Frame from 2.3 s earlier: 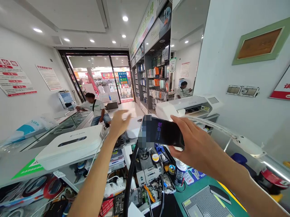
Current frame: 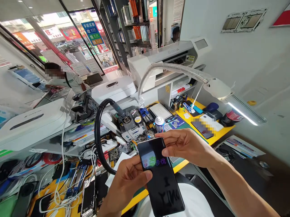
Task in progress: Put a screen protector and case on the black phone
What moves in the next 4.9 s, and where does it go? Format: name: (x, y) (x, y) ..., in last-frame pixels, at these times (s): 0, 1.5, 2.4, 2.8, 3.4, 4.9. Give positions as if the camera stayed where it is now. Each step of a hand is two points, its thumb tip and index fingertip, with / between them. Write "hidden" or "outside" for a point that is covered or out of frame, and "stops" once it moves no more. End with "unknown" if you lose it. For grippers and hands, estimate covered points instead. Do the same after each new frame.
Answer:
black-screened smartphone: (160, 177) (159, 176) (157, 168) (154, 166) (150, 156) (156, 153)
left hand: (153, 171)/(158, 161) (145, 149)/(149, 147) (144, 153)/(144, 139) (144, 167)/(140, 135) (147, 176)/(139, 135) (160, 158)/(157, 147)
right hand: (162, 154)/(153, 137) (157, 152)/(152, 145) (154, 147)/(152, 140) (152, 143)/(150, 137) (147, 137)/(148, 131) (171, 158)/(166, 159)

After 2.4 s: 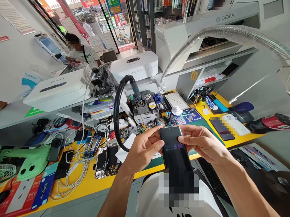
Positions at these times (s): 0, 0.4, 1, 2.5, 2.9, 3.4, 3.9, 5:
black-screened smartphone: (178, 160) (175, 156) (170, 145) (169, 142) (178, 144) (177, 138) (176, 138) (180, 143)
left hand: (166, 141)/(164, 126) (166, 156)/(161, 122) (168, 165)/(159, 121) (174, 148)/(171, 137) (183, 148)/(178, 139) (183, 142)/(176, 133) (182, 142)/(175, 134) (182, 150)/(180, 137)
right hand: (178, 137)/(172, 129) (176, 133)/(170, 126) (168, 125)/(167, 119) (184, 151)/(180, 150) (189, 152)/(186, 154) (188, 148)/(185, 149) (187, 148)/(184, 150) (190, 149)/(191, 152)

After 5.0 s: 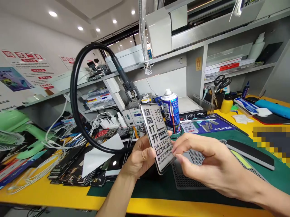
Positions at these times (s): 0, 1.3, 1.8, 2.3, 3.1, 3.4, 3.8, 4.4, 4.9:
black-screened smartphone: (158, 137) (160, 152) (161, 147) (160, 145) (175, 168) (171, 167) (172, 169) (160, 177) (155, 179)
left hand: (156, 149)/(164, 130) (146, 167)/(177, 147) (157, 159)/(170, 139) (162, 154)/(166, 140) (181, 180)/(181, 154) (178, 181)/(179, 154) (179, 185)/(177, 154) (143, 178)/(174, 168) (133, 184)/(177, 179)
right hand: (179, 156)/(177, 162) (243, 110)/(235, 122) (247, 138)/(245, 148) (222, 154)/(217, 142) (178, 150)/(172, 147) (176, 152)/(169, 147) (174, 153)/(167, 149) (179, 161)/(167, 149) (182, 176)/(169, 157)

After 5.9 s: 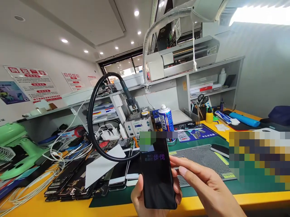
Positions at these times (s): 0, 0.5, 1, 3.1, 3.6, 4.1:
black-screened smartphone: (157, 171) (158, 168) (159, 167) hidden hidden (170, 144)
black and white squeegee: (220, 149) (220, 149) (220, 149) (225, 151) (210, 127) (197, 132)
left hand: (142, 172)/(170, 170) (144, 167)/(171, 167) (143, 167)/(166, 160) unknown
right hand: (178, 165)/(166, 158) (179, 162)/(167, 156) (176, 165)/(167, 153) (235, 160)/(226, 146) (221, 133)/(214, 123) (227, 150)/(228, 149)

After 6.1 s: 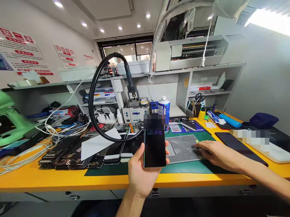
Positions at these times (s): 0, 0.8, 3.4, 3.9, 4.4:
black-screened smartphone: (155, 141) (154, 145) (153, 154) (93, 203) outside
left hand: (145, 142)/(161, 139) (145, 144)/(161, 141) (143, 154)/(158, 149) unknown

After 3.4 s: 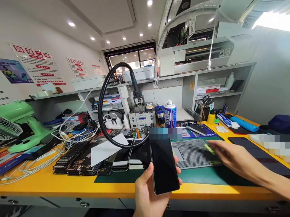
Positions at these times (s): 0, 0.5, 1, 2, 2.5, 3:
black-screened smartphone: (163, 162) (105, 212) outside hidden outside (96, 186)
white paper packaging sleeve: (108, 149) (108, 149) (101, 148) outside outside hidden

